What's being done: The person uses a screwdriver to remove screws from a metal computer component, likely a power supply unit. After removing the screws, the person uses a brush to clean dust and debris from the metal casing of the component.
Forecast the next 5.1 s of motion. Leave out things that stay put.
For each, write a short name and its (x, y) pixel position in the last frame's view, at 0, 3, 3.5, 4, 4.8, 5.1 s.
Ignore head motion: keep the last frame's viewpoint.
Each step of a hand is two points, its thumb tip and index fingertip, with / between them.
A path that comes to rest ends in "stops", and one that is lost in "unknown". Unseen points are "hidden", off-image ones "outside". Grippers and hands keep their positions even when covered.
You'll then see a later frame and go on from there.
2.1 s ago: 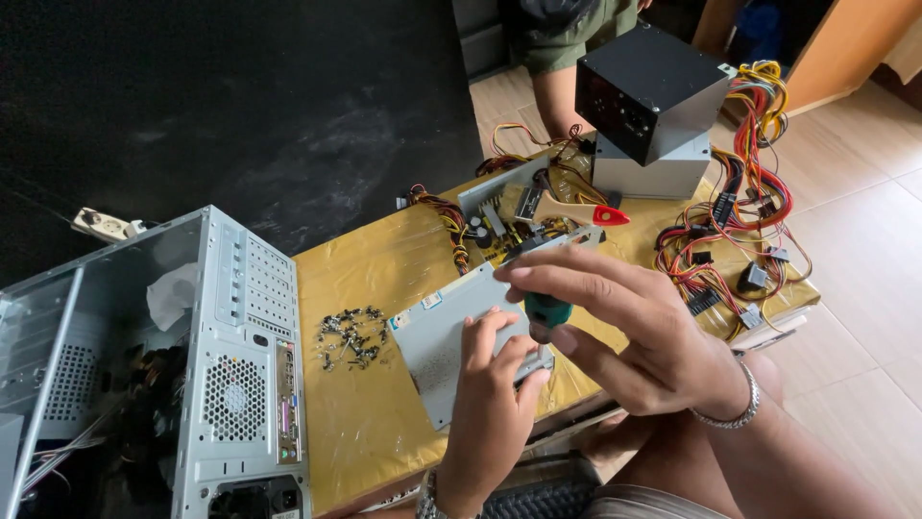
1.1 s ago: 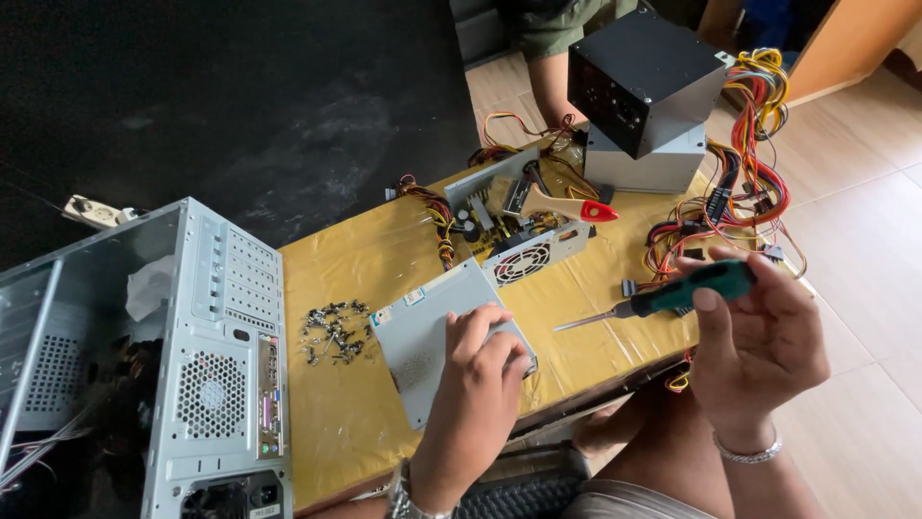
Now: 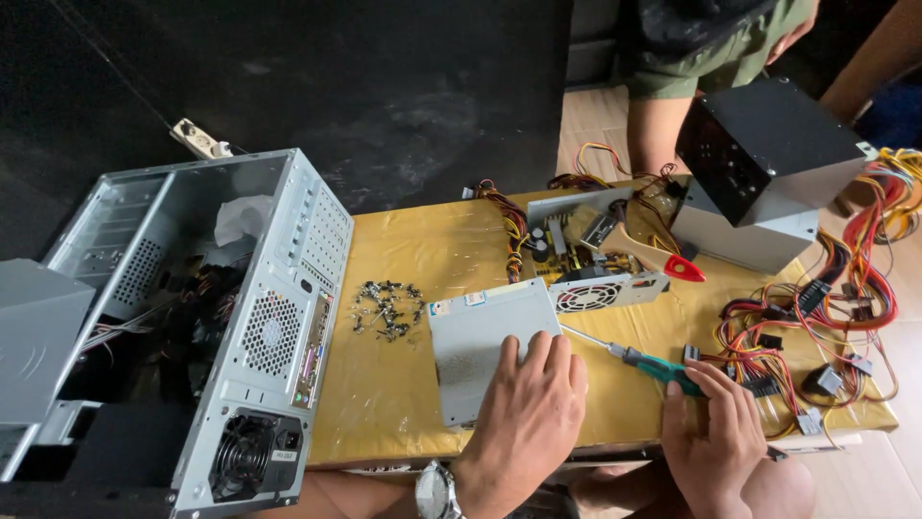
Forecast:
left hand: (569, 377)/(564, 385) (427, 331)/(414, 338) (390, 335)/(389, 334) (488, 447)/(421, 340) (467, 428)/(411, 348) (455, 431)/(405, 347)

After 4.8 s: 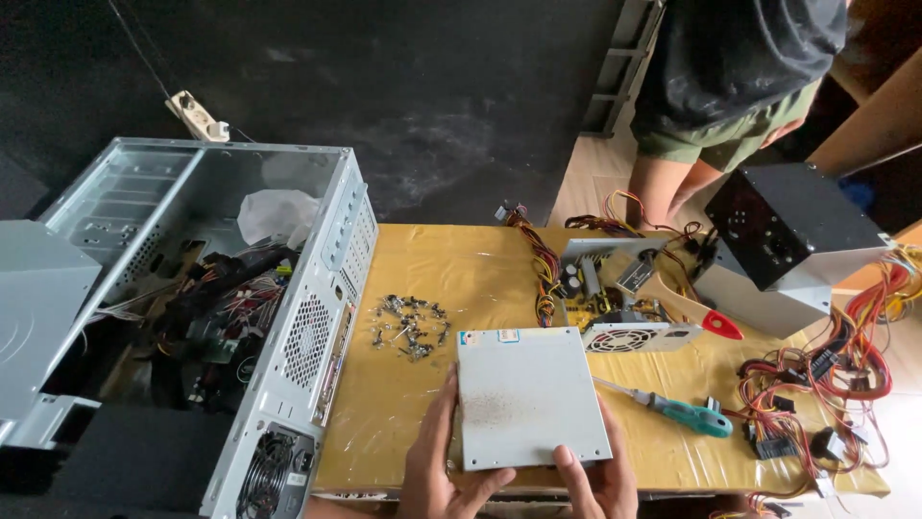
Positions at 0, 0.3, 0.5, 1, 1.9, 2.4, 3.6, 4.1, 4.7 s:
gray U-shaped power supply cover: (529, 396) (528, 395) (529, 394) (506, 438) (436, 201) (456, 233) (456, 227) (470, 241) (477, 232)
wooden paintbrush with red tip: (668, 296) (668, 296) (668, 296) (668, 296) (668, 296) (642, 237) (632, 160) (492, 231) (494, 279)
left hand: (510, 466)/(452, 375) (503, 470)/(450, 374) (497, 478)/(446, 375) (399, 449)/(394, 417) (370, 206)/(419, 145) (375, 229)/(450, 190) (360, 227)/(444, 176) (388, 235)/(474, 201) (421, 295)/(440, 306)
right hand: (560, 448)/(592, 399) (559, 447)/(593, 393) (560, 451)/(600, 388) (625, 501)/(646, 441) (643, 257)/(656, 218) (678, 253)/(646, 233) (635, 177)/(630, 147) (464, 234)/(473, 226) (469, 263)/(472, 258)

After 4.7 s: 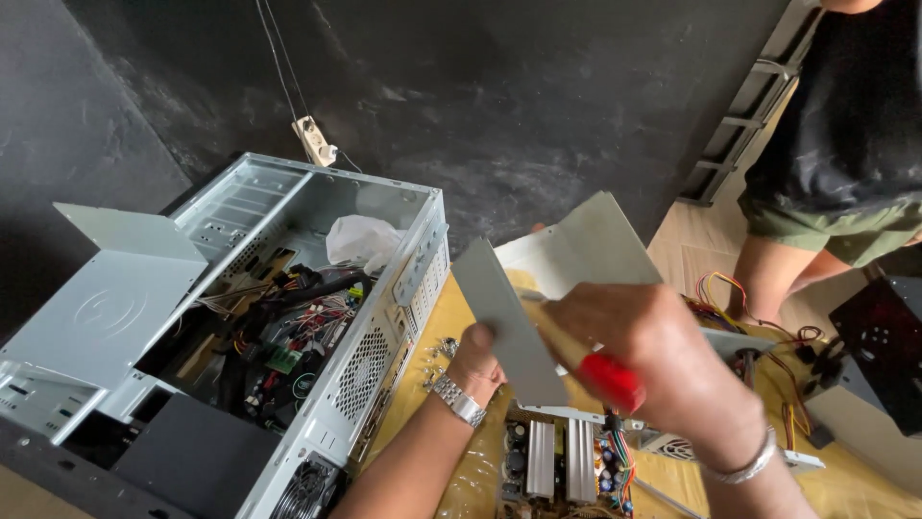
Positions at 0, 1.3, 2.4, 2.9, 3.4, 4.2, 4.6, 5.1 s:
gray U-shaped power supply cover: (555, 288) (529, 286) (526, 291) (522, 283) (525, 286) (522, 298) (511, 280) (529, 300)
wooden paintbrush with red tip: (573, 349) (596, 276) (583, 360) (571, 331) (578, 355) (601, 307) (598, 349) (744, 251)
left hand: (486, 342)/(503, 358) (484, 359)/(516, 315) (410, 371)/(452, 349) (429, 312)/(485, 294) (433, 307)/(498, 246) (452, 310)/(496, 286) (433, 304)/(470, 306) (416, 288)/(491, 255)
right hand: (548, 326)/(553, 321) (542, 303)/(552, 277) (535, 384)/(506, 351) (540, 345)/(557, 356) (526, 349)/(538, 353) (554, 303)/(550, 273) (519, 343)/(498, 321) (603, 242)/(652, 289)

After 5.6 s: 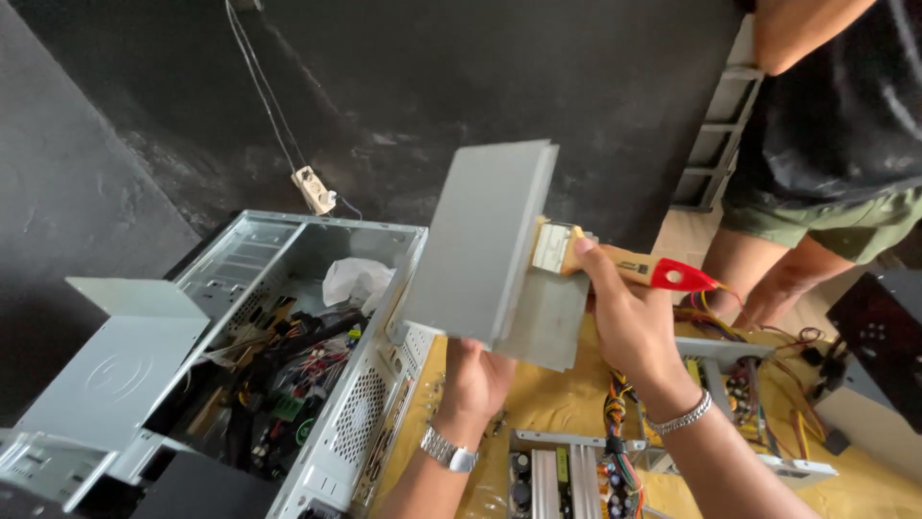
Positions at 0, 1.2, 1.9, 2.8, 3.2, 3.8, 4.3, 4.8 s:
gray U-shaped power supply cover: (501, 259) (531, 291) (526, 304) (524, 305) (514, 297) (531, 326) (529, 298) (513, 307)
wooden paintbrush with red tip: (617, 262) (595, 307) (614, 289) (596, 286) (579, 342) (575, 306) (538, 366) (557, 371)
left hand: (469, 323)/(494, 268) (490, 312)/(491, 280) (480, 310)/(493, 280) (451, 297)/(515, 267) (437, 310)/(511, 277) (423, 304)/(530, 270) (443, 313)/(509, 307) (415, 303)/(497, 268)
right hand: (570, 243)/(572, 256) (589, 328)/(590, 330) (600, 323)/(615, 350) (579, 292)/(558, 276) (559, 363)/(539, 349) (557, 318)/(542, 303) (508, 362)/(479, 352) (539, 393)/(513, 390)

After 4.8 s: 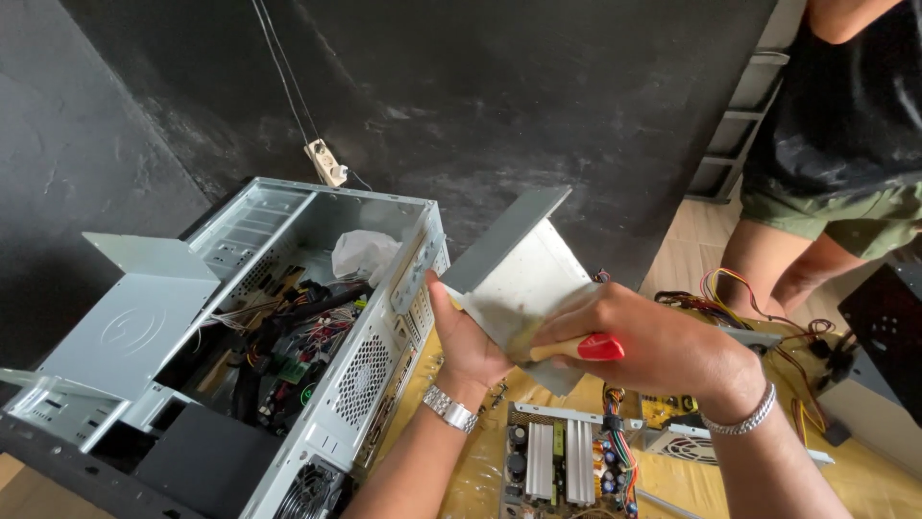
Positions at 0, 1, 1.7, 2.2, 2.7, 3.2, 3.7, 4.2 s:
gray U-shaped power supply cover: (521, 285) (539, 298) (539, 281) (523, 276) (509, 274) (504, 279) (531, 286) (519, 275)
wooden paintbrush with red tip: (562, 347) (612, 265) (582, 317) (593, 289) (548, 317) (556, 296) (604, 270) (557, 305)
left hand: (423, 277)/(507, 246) (436, 285)/(535, 249) (435, 282)/(511, 249) (418, 276)/(489, 238) (402, 288)/(486, 241) (408, 290)/(497, 248) (420, 287)/(499, 246) (436, 284)/(510, 263)
right hand: (543, 369)/(517, 364) (576, 260)/(574, 237) (567, 341)/(527, 329) (573, 307)/(546, 282) (529, 333)/(499, 314) (535, 299)/(526, 277) (570, 285)/(559, 256) (524, 320)/(505, 291)

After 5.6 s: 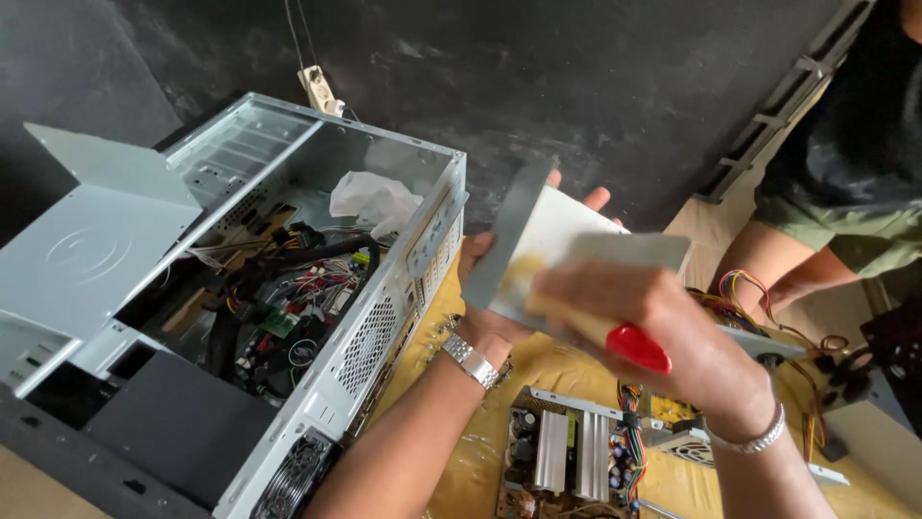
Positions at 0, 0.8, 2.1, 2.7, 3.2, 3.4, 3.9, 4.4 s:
gray U-shaped power supply cover: (562, 252) (560, 257) (562, 251) (571, 280) (560, 274) (557, 251) (544, 245) (548, 250)
wooden paintbrush with red tip: (588, 317) (627, 294) (620, 275) (615, 310) (627, 272) (581, 346) (597, 336) (587, 319)
left hand: (490, 234)/(554, 175) (517, 244)/(555, 233) (495, 241)/(525, 217) (513, 235)/(594, 198) (497, 250)/(569, 173) (469, 232)/(543, 167) (461, 224)/(531, 159) (476, 231)/(536, 173)
right hand: (562, 333)/(525, 299) (614, 285)/(570, 276) (591, 264)/(578, 256) (570, 286)/(554, 243) (613, 262)/(609, 232) (552, 341)/(518, 317) (570, 340)/(548, 332) (593, 315)/(550, 304)

